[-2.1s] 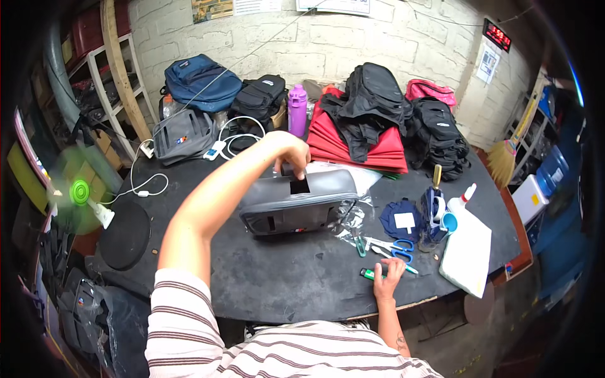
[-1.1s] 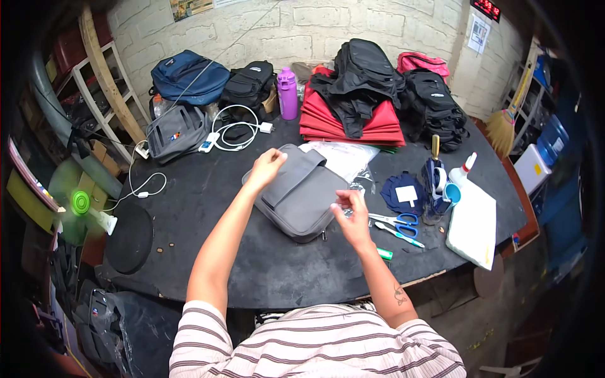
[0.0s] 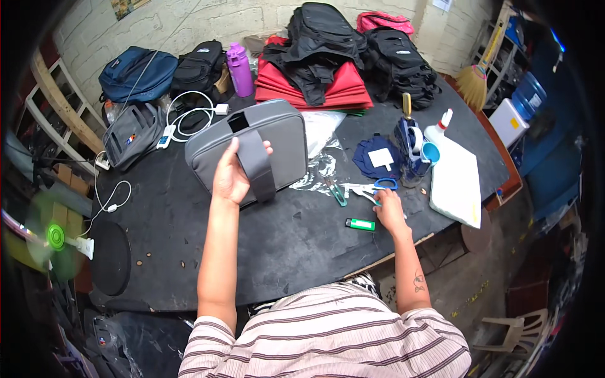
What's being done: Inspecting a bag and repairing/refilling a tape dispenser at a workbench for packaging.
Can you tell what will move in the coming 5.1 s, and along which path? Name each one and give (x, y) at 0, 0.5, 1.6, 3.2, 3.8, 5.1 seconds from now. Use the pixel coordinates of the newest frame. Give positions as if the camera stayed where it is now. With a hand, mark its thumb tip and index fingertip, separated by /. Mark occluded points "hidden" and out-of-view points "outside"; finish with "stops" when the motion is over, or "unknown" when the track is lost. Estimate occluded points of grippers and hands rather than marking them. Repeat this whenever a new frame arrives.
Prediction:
gray zippered bag with strap: (248, 153) (250, 161) (256, 197) (261, 199) (261, 199) (262, 193)
white and teal toothbrush: (371, 198) (332, 155) (359, 159) (392, 210) stops
green thread snips: (337, 194) (337, 194) (337, 194) (337, 194) (337, 194) (309, 208)
left hand: (238, 141)/(258, 139) (264, 153)/(270, 147) (240, 159)/(247, 161) (237, 266)/(231, 255) (223, 316)/(205, 312) (269, 203)/(263, 189)
right hand: (376, 209)/(377, 201) (357, 163)/(355, 154) (372, 176)/(371, 168) (340, 232)/(337, 222) (356, 224)/(355, 215) (296, 215)/(305, 202)

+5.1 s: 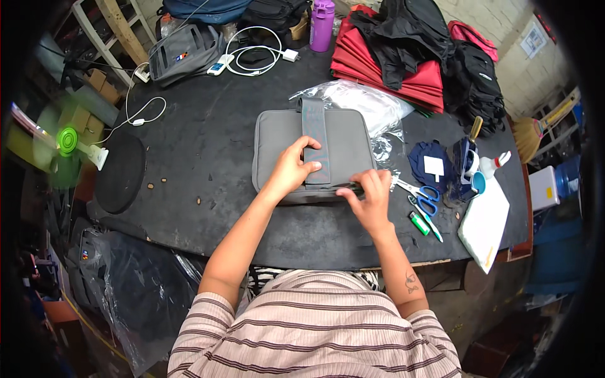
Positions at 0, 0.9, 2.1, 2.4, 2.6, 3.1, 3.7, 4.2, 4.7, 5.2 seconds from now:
gray zippered bag with strap: (313, 154) (313, 153) (305, 145) (308, 148) (304, 141) (256, 80) (177, 79) (181, 58) (251, 74) (298, 159)
green thread snips: (356, 188) (397, 182) (413, 206) stops
left hand: (317, 166)/(316, 150) (307, 185)/(309, 181) (261, 184)/(244, 153) (262, 190)/(238, 154) (251, 168)/(232, 133) (184, 104)/(187, 97) (115, 107)/(117, 100) (126, 85)/(128, 80) (172, 104)/(178, 97) (230, 181)/(227, 159)
right hand: (341, 190)/(356, 180) (429, 177)/(405, 178) (372, 174)/(376, 176) (370, 195)/(373, 192) (354, 235)/(381, 206) (291, 179)/(320, 150) (204, 252)/(198, 234) (195, 309)/(182, 296) (285, 149)/(300, 129) (349, 234)/(368, 208)

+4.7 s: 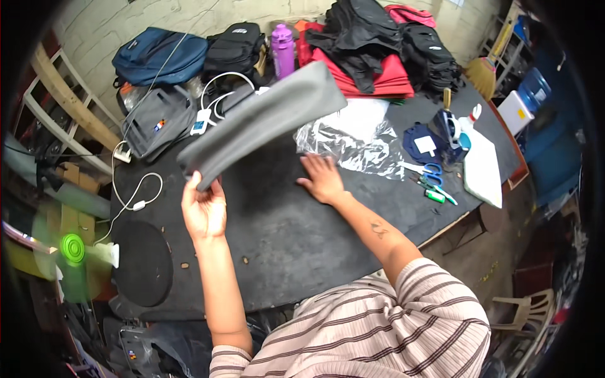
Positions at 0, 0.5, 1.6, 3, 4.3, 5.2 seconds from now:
gray zippered bag with strap: (263, 123) (318, 185) (318, 197) (316, 199) (320, 189) (327, 197)
left hand: (193, 175)/(195, 166) (270, 229)/(256, 210) (283, 248)/(266, 227) (281, 250)/(264, 230) (275, 237)/(265, 220) (305, 251)/(273, 226)
right hand: (299, 181)/(304, 158) (384, 229)/(391, 202) (414, 222)/(425, 199) (432, 219)/(445, 200) (397, 225)/(405, 203) (461, 209)/(465, 199)

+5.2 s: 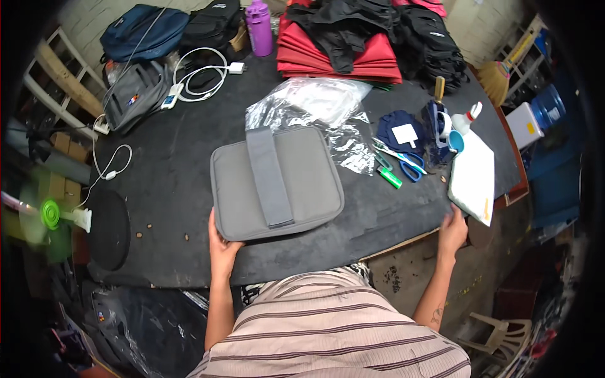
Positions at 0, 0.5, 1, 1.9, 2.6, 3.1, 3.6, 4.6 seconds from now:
gray zippered bag with strap: (276, 183) (281, 177) (285, 179) (291, 183) (290, 180) (290, 180) (291, 180) (296, 183)
small crinkled clear plastic pack: (317, 109) (317, 109) (317, 109) (317, 109) (317, 109) (317, 109) (317, 109) (337, 97)
left hand: (244, 238)/(216, 208) (236, 229)/(245, 204) (243, 214)/(239, 192) (247, 147)/(233, 144) (217, 113)/(219, 111) (222, 157)/(218, 159) (235, 187)/(224, 179) (319, 84)/(316, 79)
right hand: (439, 220)/(446, 209) (338, 206)/(335, 200) (337, 196)/(342, 183) (320, 135)/(327, 128) (414, 156)/(413, 156) (380, 178)/(378, 175) (335, 125)/(338, 122) (373, 46)/(376, 55)

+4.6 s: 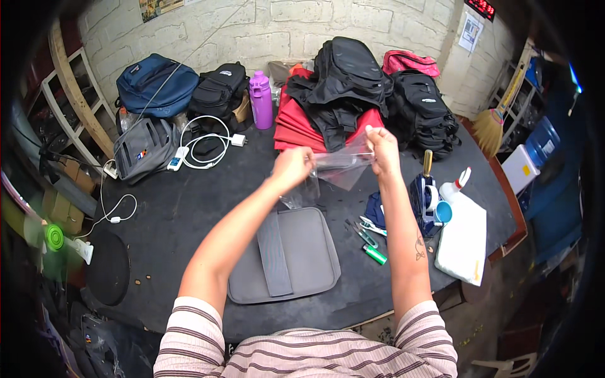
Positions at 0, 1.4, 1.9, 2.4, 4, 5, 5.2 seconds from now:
small crinkled clear plastic pack: (333, 170) (309, 169) (322, 169) (310, 164) hidden (315, 171) (315, 171)
large flat white pack of plastic bags: (462, 238) (462, 238) (462, 238) (462, 238) (403, 187) (167, 239) (174, 234)
left hand: (312, 166)/(310, 160) (315, 185)/(311, 178) (329, 181)/(322, 182) (304, 169)/(299, 168) (201, 307)/(220, 242) (183, 251)/(172, 251) (186, 250)/(182, 251)
right hand: (365, 127)/(367, 136) (311, 188)/(318, 176) (316, 175)/(317, 173) (378, 212)/(386, 199) (484, 201)/(484, 72) (191, 240)/(187, 230) (195, 241)/(195, 223)

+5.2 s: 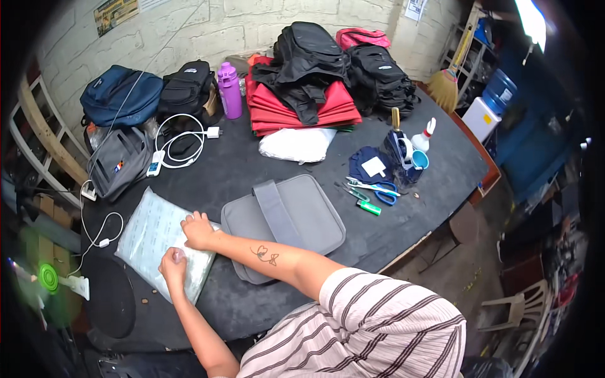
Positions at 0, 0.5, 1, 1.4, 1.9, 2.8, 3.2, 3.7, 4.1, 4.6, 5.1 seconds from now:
left hand: (183, 254)/(179, 258) (168, 241)/(177, 241) (179, 274)/(171, 263) (162, 273)/(165, 277) (161, 277)/(171, 276) (225, 297)/(225, 301) (202, 289)/(187, 278) (172, 282)/(170, 282) (159, 298)/(155, 288) (163, 284)/(161, 285) (154, 283)/(155, 279)
right hand: (189, 243)/(185, 225) (172, 238)/(178, 241) (187, 273)/(185, 247) (187, 273)/(184, 269) (165, 256)/(165, 258) (167, 245)/(164, 243) (211, 240)/(206, 236) (199, 268)/(189, 264) (198, 290)/(197, 288) (197, 279)/(192, 281) (188, 274)/(186, 274)

